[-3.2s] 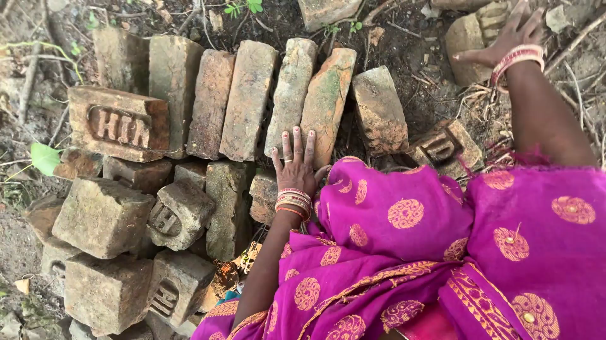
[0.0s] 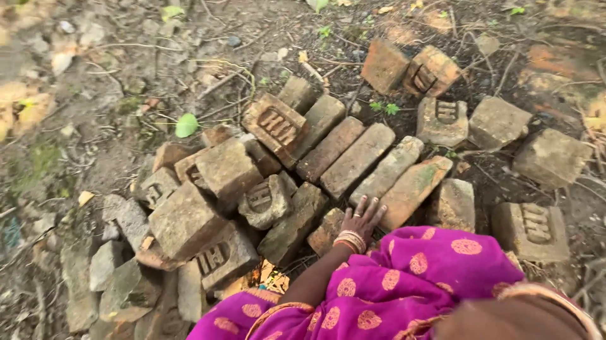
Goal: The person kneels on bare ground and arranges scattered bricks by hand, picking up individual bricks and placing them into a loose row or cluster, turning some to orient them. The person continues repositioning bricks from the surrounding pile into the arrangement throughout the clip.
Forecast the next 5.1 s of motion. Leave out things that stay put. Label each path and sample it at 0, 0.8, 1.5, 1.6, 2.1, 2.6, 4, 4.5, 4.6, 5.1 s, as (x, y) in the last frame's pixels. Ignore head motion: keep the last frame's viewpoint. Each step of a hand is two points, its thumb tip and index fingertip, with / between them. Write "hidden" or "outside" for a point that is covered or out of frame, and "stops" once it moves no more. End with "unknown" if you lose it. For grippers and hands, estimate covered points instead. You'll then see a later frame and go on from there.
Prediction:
tan half brick with stamped letters: (530, 231) (523, 229) (511, 244) (507, 242) (489, 231) (499, 212) (493, 212) (505, 227) (504, 224) (500, 223)
left hand: (368, 230)/(385, 207) (374, 235)/(382, 204) (378, 234)/(380, 204) (379, 235)/(380, 204) (380, 233)/(381, 204) (380, 231)/(381, 202) (377, 241)/(387, 203) (379, 246)/(394, 207) (381, 246)/(396, 207) (415, 248)/(416, 208)
right hand: outside (528, 224)/(521, 219) (508, 217)/(543, 217) (498, 213)/(528, 210) (470, 246)/(496, 207) (488, 223)/(496, 192) (476, 235)/(517, 218) (482, 239)/(531, 239) (486, 233)/(523, 234) (493, 225)/(515, 228)

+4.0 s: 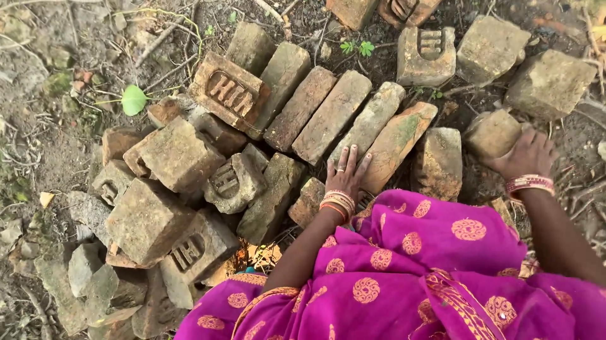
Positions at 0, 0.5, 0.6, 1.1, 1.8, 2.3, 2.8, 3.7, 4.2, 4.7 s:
tan half brick with stamped letters: (494, 136) (508, 152) (507, 151) (502, 151) (494, 153) stops
plain brown half brick: (551, 85) (551, 85) (551, 85) (551, 85) (554, 93) (562, 104) (527, 118) (419, 46) (331, 60) (332, 68)
pale half brick stamped HI: (426, 56) (426, 56) (426, 56) (426, 56) (426, 56) (426, 56) (426, 56) (426, 56) (426, 56) (405, 59)
left hand: (366, 194)/(370, 152) (368, 199)/(378, 156) (370, 199)/(380, 156) (406, 196)/(402, 152) (401, 200)/(409, 172) (401, 196)/(409, 169) (384, 180)/(380, 149) (367, 169)/(350, 140) stops
right hand: (476, 163)/(524, 133) (483, 166)/(540, 153) (487, 161)/(531, 151) (495, 150)/(522, 145) (526, 103)/(579, 63) (540, 120)/(582, 104) (503, 138)/(550, 101) (413, 65)/(438, 8) (333, 74)/(337, 39) (397, 66)/(424, 36)

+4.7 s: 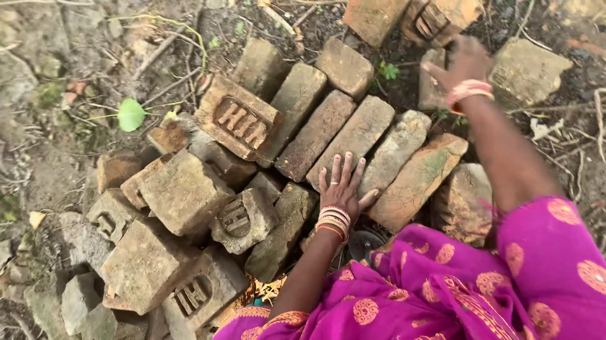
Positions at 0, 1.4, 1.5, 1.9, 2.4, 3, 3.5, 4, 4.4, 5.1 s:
pale half brick stamped HI: (441, 80) (428, 73) (411, 72) (407, 76) (420, 75) (415, 77) (412, 83) stops
grey-green broken brick: (527, 72) (527, 72) (527, 72) (527, 72) (527, 72) (527, 72) (516, 79) (513, 84) (509, 111) (462, 121)
right hand: (420, 72)/(454, 38) (417, 63)/(461, 46) (406, 65)/(436, 45) (394, 79)/(426, 39) (410, 85)/(450, 49) (409, 90)/(438, 50) (500, 78)/(552, 48) (499, 94)/(555, 78) (493, 125)/(543, 93) (453, 121)/(472, 97)

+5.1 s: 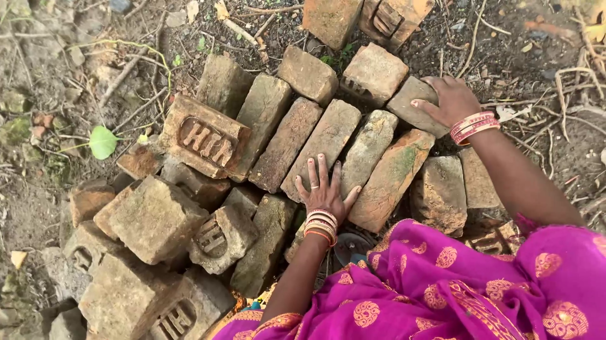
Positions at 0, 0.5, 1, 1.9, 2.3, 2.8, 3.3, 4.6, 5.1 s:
grey-green broken brick: (419, 106) (461, 81) stops
orange half brick with stamped letters: (395, 19) (395, 19) (373, 0) (439, 19) stops
orange and green half brick: (331, 20) (331, 20) (331, 20) outside outside (313, 2) (299, 15) outside outside
left hand: (359, 188)/(336, 163) (362, 165)/(341, 136) (359, 165)/(339, 135) (355, 158)/(332, 128) (355, 161)/(332, 132) (357, 159)/(335, 130) (360, 159)/(337, 128) (345, 186)/(337, 160) (341, 200)/(329, 184)
right hand: (413, 107)/(429, 80) (390, 28)/outside (367, 36)/outside (337, 23)/outside (322, 21)/outside (324, 28)/outside (313, 40)/(335, 3) (395, 159)/(401, 118) (415, 213)/(431, 180)

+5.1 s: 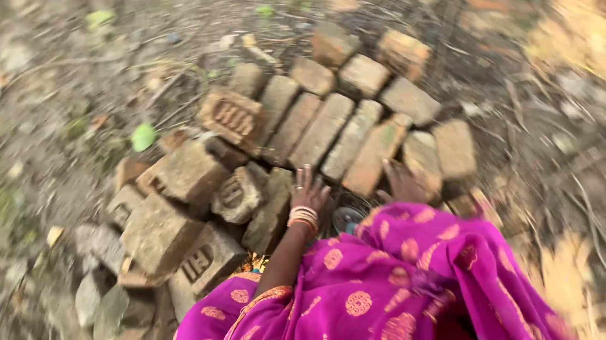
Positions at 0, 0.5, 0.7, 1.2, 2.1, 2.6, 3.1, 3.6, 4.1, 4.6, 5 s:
tan half brick with stamped letters: (455, 151) (455, 151) (455, 151) (433, 127) (439, 141) (429, 138) (453, 148) (466, 141) (467, 146) (476, 127) (475, 125)
grey-green broken brick: (411, 101) (411, 101) (411, 101) (411, 101) (411, 101) (411, 101) (411, 101) (411, 101) (411, 101) (411, 101) (384, 81)
left hand: (328, 190)/(319, 179) (329, 168)/(317, 157) (327, 169)/(314, 160) (340, 176)/(328, 143) (355, 155)/(347, 130) (356, 157)/(347, 132) (357, 157)/(349, 132) (355, 157)/(347, 131) stops
right hand: (386, 193)/(397, 164) (391, 196)/(402, 172) (383, 182)/(392, 159) (408, 146)/(434, 128) (448, 131)/(459, 125) (417, 136)/(444, 118) (466, 131)/(474, 127) (439, 174)/(427, 130) (446, 180)/(430, 135) (431, 129)/(455, 102) (370, 108)/(386, 82)

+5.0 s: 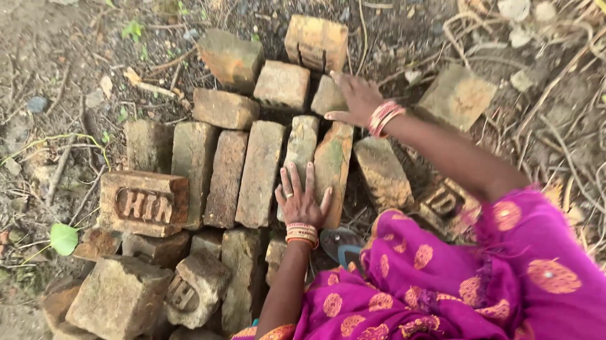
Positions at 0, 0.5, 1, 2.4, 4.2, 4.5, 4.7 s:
grey-green broken brick: (337, 96) (333, 88) (350, 90) (412, 35) hidden (403, 58) (403, 58)
left hand: (330, 189)/(308, 163) (327, 182)/(306, 156) (325, 181)/(304, 154) (326, 184)/(306, 158) (339, 180)/(318, 151) stops
right hand: (328, 117)/(336, 73) (329, 116)/(317, 75) (366, 125)/(371, 78) (376, 59)/(372, 38) unknown

